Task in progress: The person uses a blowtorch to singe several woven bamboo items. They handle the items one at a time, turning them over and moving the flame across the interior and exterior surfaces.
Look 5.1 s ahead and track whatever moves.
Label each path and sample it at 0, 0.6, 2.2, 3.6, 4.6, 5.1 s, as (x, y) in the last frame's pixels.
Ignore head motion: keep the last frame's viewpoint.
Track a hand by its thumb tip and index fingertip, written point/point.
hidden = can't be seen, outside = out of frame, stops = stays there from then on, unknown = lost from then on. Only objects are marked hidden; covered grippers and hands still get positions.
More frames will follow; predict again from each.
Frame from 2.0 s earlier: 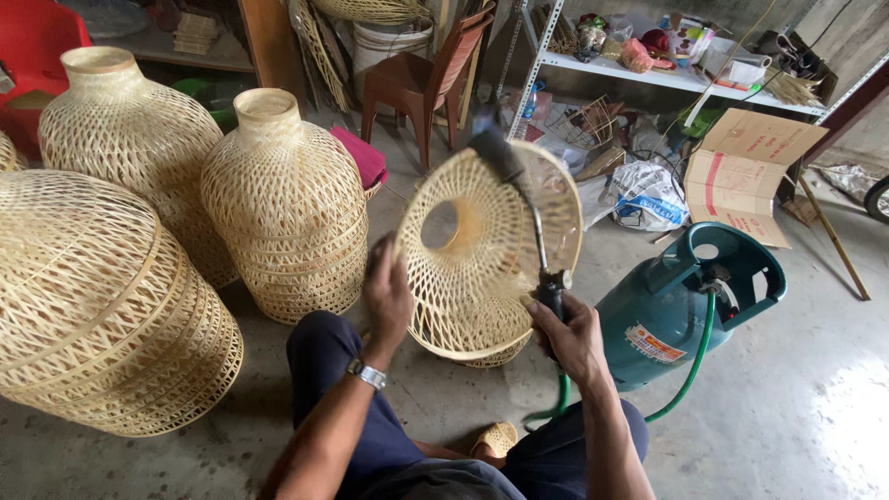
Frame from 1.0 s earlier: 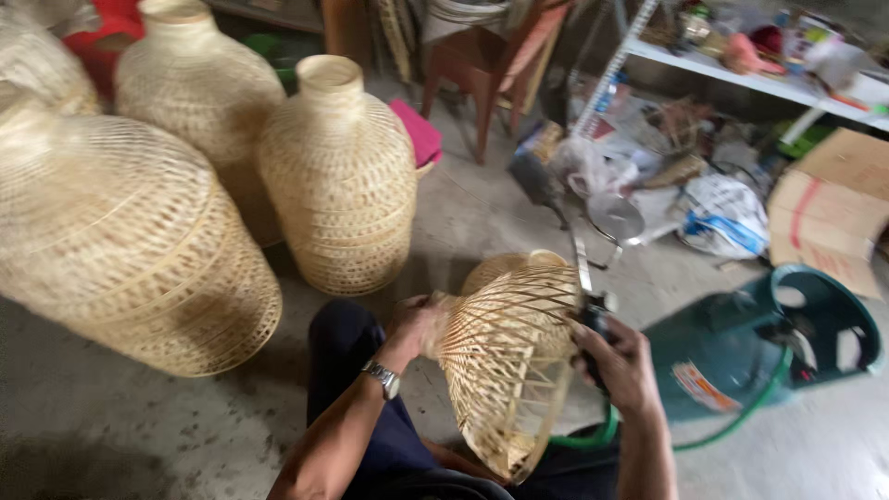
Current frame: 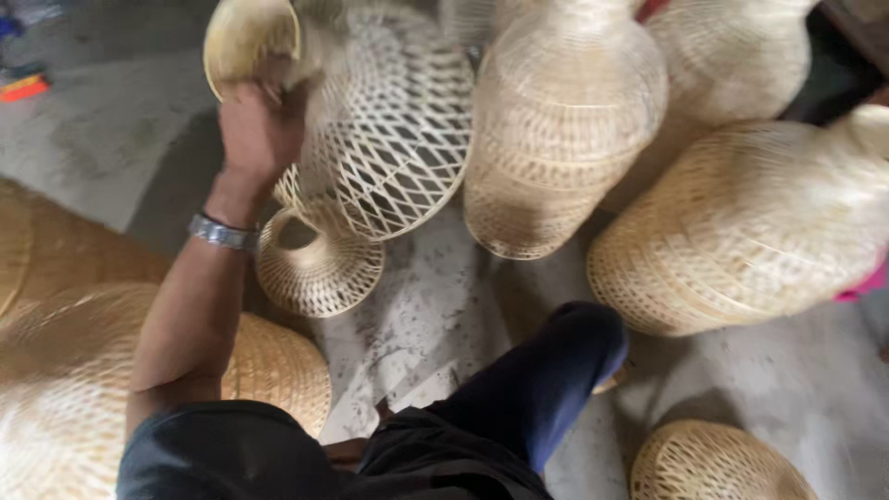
woven bamboo lampshade: (364, 122) (310, 242) (336, 243) hidden hidden hidden
left hand: (306, 88)/(289, 94) (318, 223)/(310, 219) (351, 256)/(342, 236) (796, 435)/(794, 418) (801, 447)/(798, 428) (805, 446)/(793, 433)
right hand: (646, 443)/(650, 455) (599, 392)/(605, 404) outside outside outside outside

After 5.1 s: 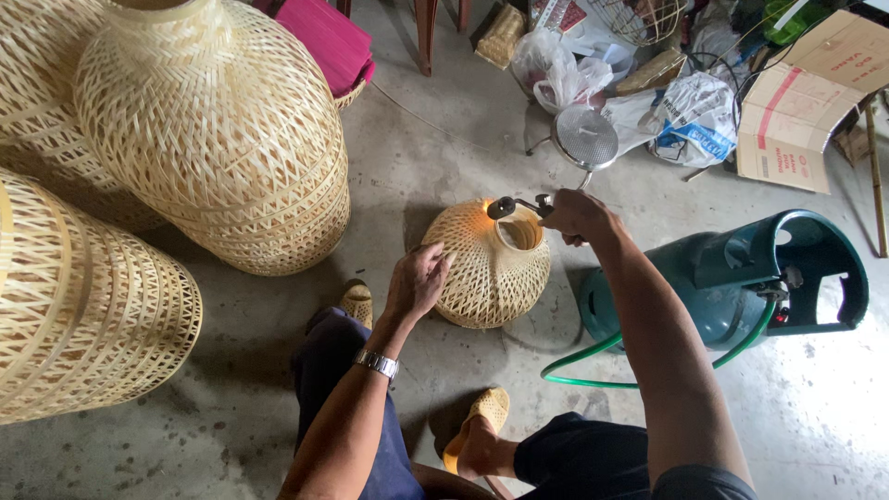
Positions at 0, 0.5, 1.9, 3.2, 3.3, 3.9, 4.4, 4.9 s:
gas blowtorch with green hose: (532, 208) (548, 262) (570, 246) (634, 231) (634, 234) (643, 236) (569, 309) (516, 365)
woven bamboo lampshade: (488, 261) (488, 261) (488, 261) (456, 283) (456, 283) (470, 257) (486, 153) (440, 153)
left hand: (452, 256)/(442, 248) (451, 256)/(442, 239) (448, 261)/(437, 246) (484, 269)/(476, 273) (476, 275)/(475, 275) (474, 238)/(460, 246) (433, 181)/(431, 173) (360, 195)/(363, 186)
right hand: (542, 223)/(561, 231) (564, 284)/(584, 294) (586, 272)/(606, 289) (621, 278)/(625, 274) (620, 280)/(623, 275) (629, 286)/(631, 280) (580, 386)/(588, 355) (537, 455)/(540, 423)

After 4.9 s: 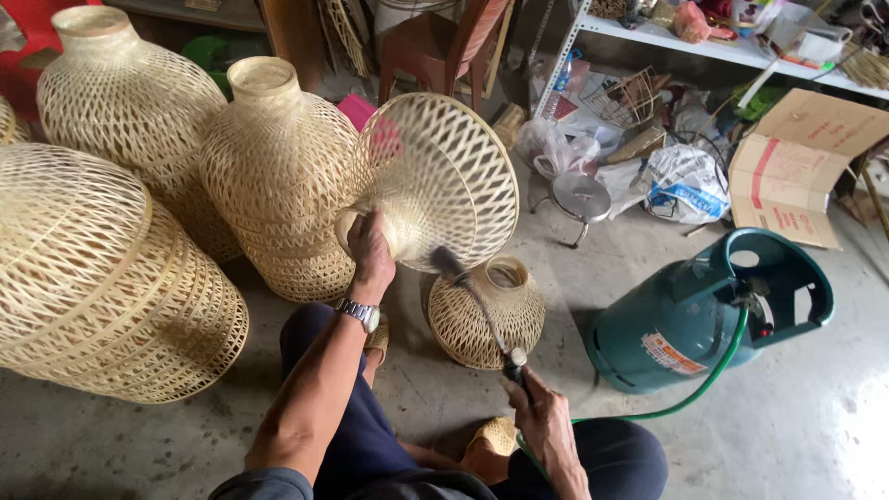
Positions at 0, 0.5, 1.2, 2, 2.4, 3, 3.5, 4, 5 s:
gas blowtorch with green hose: (489, 319) (503, 331) (509, 324) (533, 333) (543, 323) (538, 317) (518, 318) (519, 323) (504, 323)
woven bamboo lampshade: (431, 186) (420, 202) (416, 204) (422, 195) (425, 192) (425, 198) (423, 204) (422, 202) (427, 216)
left hand: (373, 209)/(375, 205) (381, 228)/(370, 209) (368, 224)/(375, 231) (353, 214)/(359, 213) (355, 217)/(357, 211) (365, 219)/(369, 212) (370, 226)/(373, 226) (370, 226)/(374, 224) (370, 236)/(372, 228)
right hand: (507, 383)/(513, 368) (513, 390)/(519, 368) (516, 382)/(522, 368) (541, 383)/(534, 403) (545, 376)/(540, 395) (539, 375)/(533, 391) (528, 377)/(526, 375) (535, 376)/(536, 396) (518, 380)/(522, 363)

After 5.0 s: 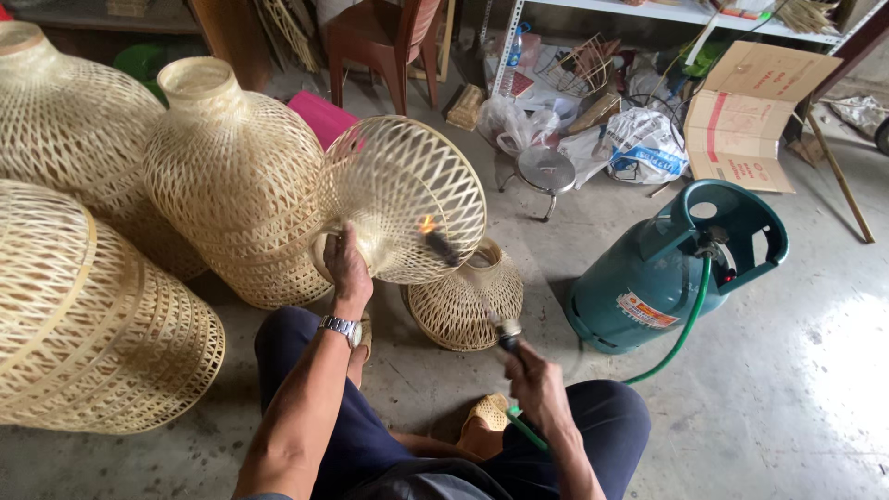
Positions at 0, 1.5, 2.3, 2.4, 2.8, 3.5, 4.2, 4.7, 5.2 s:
gas blowtorch with green hose: (485, 301) (498, 305) (512, 293) (510, 300) (519, 294) (509, 291) (518, 299) (513, 296) (520, 286)
woven bamboo lampshade: (400, 203) (400, 207) (402, 204) (399, 207) (399, 192) (396, 178) (405, 192) (407, 204) (405, 183)
left hand: (344, 227)/(346, 220) (342, 233)/(351, 237) (349, 234)/(349, 225) (349, 234)/(349, 225) (359, 237)/(360, 234) (370, 233)/(374, 231) (353, 217)/(360, 228) (372, 231)/(377, 231) (393, 242)/(392, 233)
right hand: (502, 356)/(506, 339) (518, 357)/(521, 375) (522, 354)/(524, 347) (528, 358)/(527, 359) (529, 349)/(529, 367) (520, 351)/(521, 337) (541, 353)/(543, 377) (530, 350)/(531, 373) (538, 341)/(535, 357)

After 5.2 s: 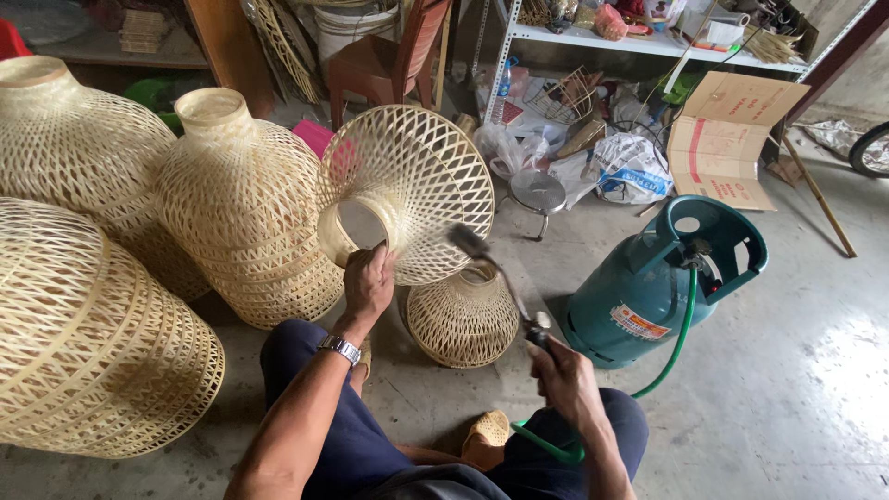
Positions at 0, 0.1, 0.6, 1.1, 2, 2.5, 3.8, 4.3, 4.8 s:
gas blowtorch with green hose: (514, 294) (532, 301) (520, 299) (531, 269) (540, 250) (547, 246) (605, 247) (590, 274) (569, 294)
woven bamboo lampshade: (403, 199) (400, 191) (391, 178) (389, 184) (397, 197) (394, 212) (362, 238) (362, 189) (359, 190)
left hand: (392, 255)/(390, 246) (385, 255)/(385, 240) (372, 239)/(372, 231) (368, 247)/(369, 243) (374, 257)/(378, 255) (366, 271)/(368, 270) (283, 263)/(310, 253) (285, 245)/(302, 247) (279, 231)/(283, 238)
right hand: (533, 346)/(531, 363) (542, 350)/(540, 364) (543, 346)/(544, 373) (555, 315)/(556, 340) (575, 290)/(568, 284) (591, 283)/(588, 288) (654, 284)/(648, 286) (639, 309)/(640, 328) (630, 333)/(624, 349)

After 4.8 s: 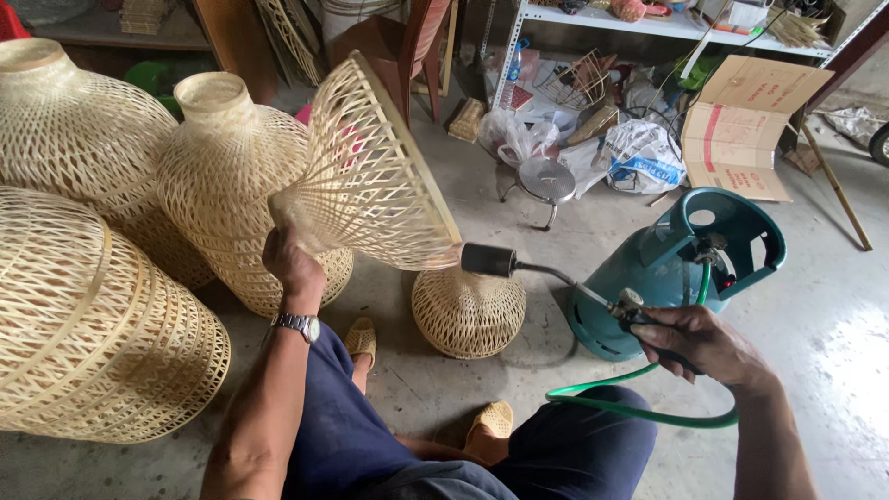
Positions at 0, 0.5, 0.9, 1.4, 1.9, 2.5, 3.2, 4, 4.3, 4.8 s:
gas blowtorch with green hose: (579, 287) (589, 253) (575, 246) (543, 239) (584, 209) (579, 227) (518, 245) (514, 260) (512, 237) (531, 207)
woven bamboo lampshade: (364, 178) (401, 242) (440, 271) (458, 277) (442, 294) (475, 322) (422, 239) (397, 178) (408, 181) (435, 194)
left hand: (283, 220)/(288, 227) (313, 222)/(321, 233) (344, 257)/(357, 253) (369, 298)/(385, 293) (379, 294)/(403, 289) (375, 313)/(380, 300) (333, 243)/(315, 207) (304, 193)/(289, 159) (307, 190)/(292, 157) (332, 189)/(319, 157)
right hand: (642, 329)/(635, 344) (655, 299)/(634, 299) (612, 285)/(608, 294) (567, 280)/(565, 280) (569, 276)/(579, 280) (583, 287)/(601, 279) (533, 302)/(544, 296) (535, 316)/(548, 301) (529, 290)/(545, 281) (547, 271)/(562, 264)

